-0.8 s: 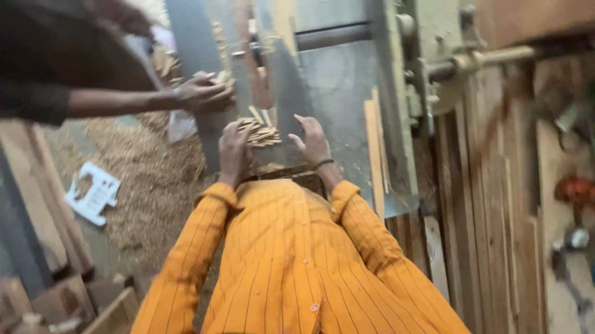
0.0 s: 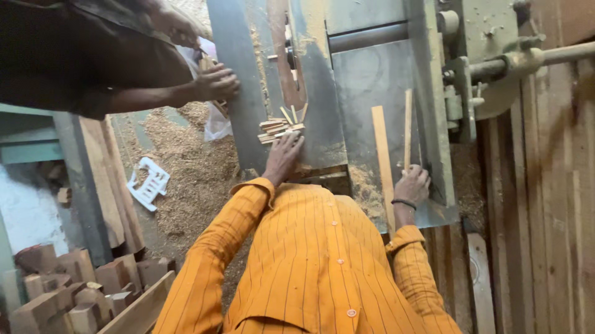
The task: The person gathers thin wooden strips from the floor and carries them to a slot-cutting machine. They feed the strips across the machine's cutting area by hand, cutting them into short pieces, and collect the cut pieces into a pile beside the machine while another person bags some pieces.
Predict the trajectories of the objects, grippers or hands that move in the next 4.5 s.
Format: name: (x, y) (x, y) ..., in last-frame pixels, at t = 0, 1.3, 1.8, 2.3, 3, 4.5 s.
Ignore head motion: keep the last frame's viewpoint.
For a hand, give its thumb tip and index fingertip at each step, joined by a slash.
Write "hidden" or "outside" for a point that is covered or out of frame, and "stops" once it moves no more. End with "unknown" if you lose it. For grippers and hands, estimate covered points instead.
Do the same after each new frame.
bundle of long thin wooden strips: (407, 133) (346, 143) (312, 151) (274, 153) (255, 140) (271, 105)
bunch of short cut wooden pieces: (281, 127) (270, 110) hidden hidden hidden hidden
left hand: (298, 152)/(307, 131) (327, 167)/(327, 153) (295, 161)/(297, 156) (281, 153)/(282, 149) (258, 139)/(261, 132) (276, 104)/(275, 102)
right hand: (404, 165)/(413, 162) (370, 127)/(381, 109) (349, 137)/(350, 127) (327, 139)/(327, 134) (292, 124)/(291, 95) (319, 100)/(318, 96)

